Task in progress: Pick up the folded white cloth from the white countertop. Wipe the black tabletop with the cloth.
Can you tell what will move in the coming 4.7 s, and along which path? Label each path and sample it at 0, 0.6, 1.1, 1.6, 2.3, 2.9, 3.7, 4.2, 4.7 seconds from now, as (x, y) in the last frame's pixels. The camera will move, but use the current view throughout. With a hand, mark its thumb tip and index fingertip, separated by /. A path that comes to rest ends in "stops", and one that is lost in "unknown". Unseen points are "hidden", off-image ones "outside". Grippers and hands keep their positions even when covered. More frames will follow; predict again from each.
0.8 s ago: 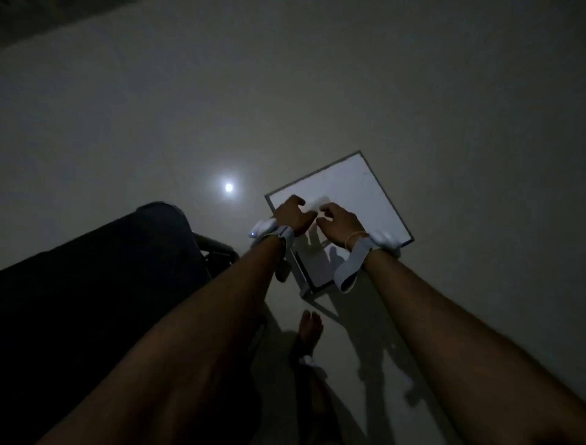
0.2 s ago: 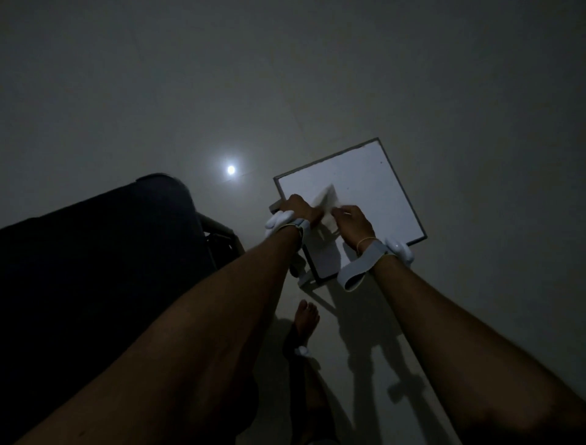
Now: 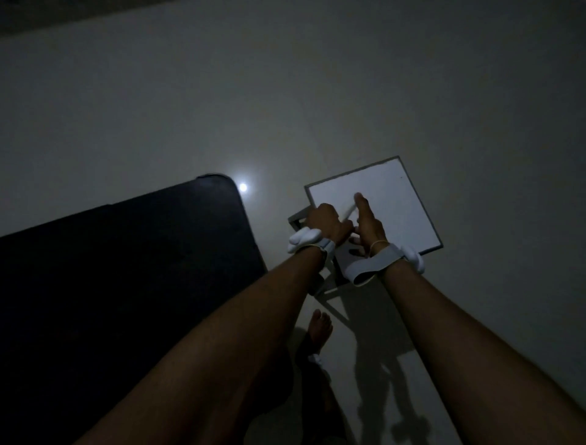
folded white cloth: (347, 213) (87, 280) (121, 268) (93, 250) (82, 236) (70, 277) (140, 274) (82, 264) (64, 299)
left hand: (349, 216)/(335, 227) (54, 325)/(75, 299) (24, 323)/(17, 301) (16, 324)/outside (11, 321)/outside stops
right hand: (353, 195)/(349, 218) (62, 304)/(94, 272) (93, 292)/(124, 246) (73, 262)/(92, 232) (55, 255)/(74, 225) (60, 304)/(60, 273) (130, 291)/(148, 264) (69, 283)/(77, 248) (51, 312)/(53, 279)

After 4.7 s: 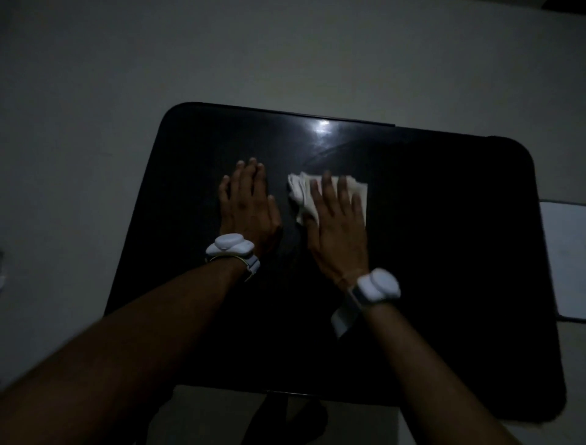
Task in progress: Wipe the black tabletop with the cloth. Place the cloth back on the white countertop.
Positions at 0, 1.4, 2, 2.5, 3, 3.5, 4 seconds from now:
folded white cloth: (329, 198) (457, 195) (305, 222) (289, 151) (291, 148) (407, 175) outside
left hand: (268, 197)/(255, 167) (268, 197)/(257, 166) (262, 190)/(254, 166) (268, 193)/(259, 167) (266, 193)/(257, 166) (343, 132)/(386, 170) outside
right hand: (315, 205)/(324, 174) (434, 206)/(461, 187) (286, 240)/(288, 205) (276, 176)/(287, 131) (298, 173)/(298, 166) (455, 121)/(433, 141) outside

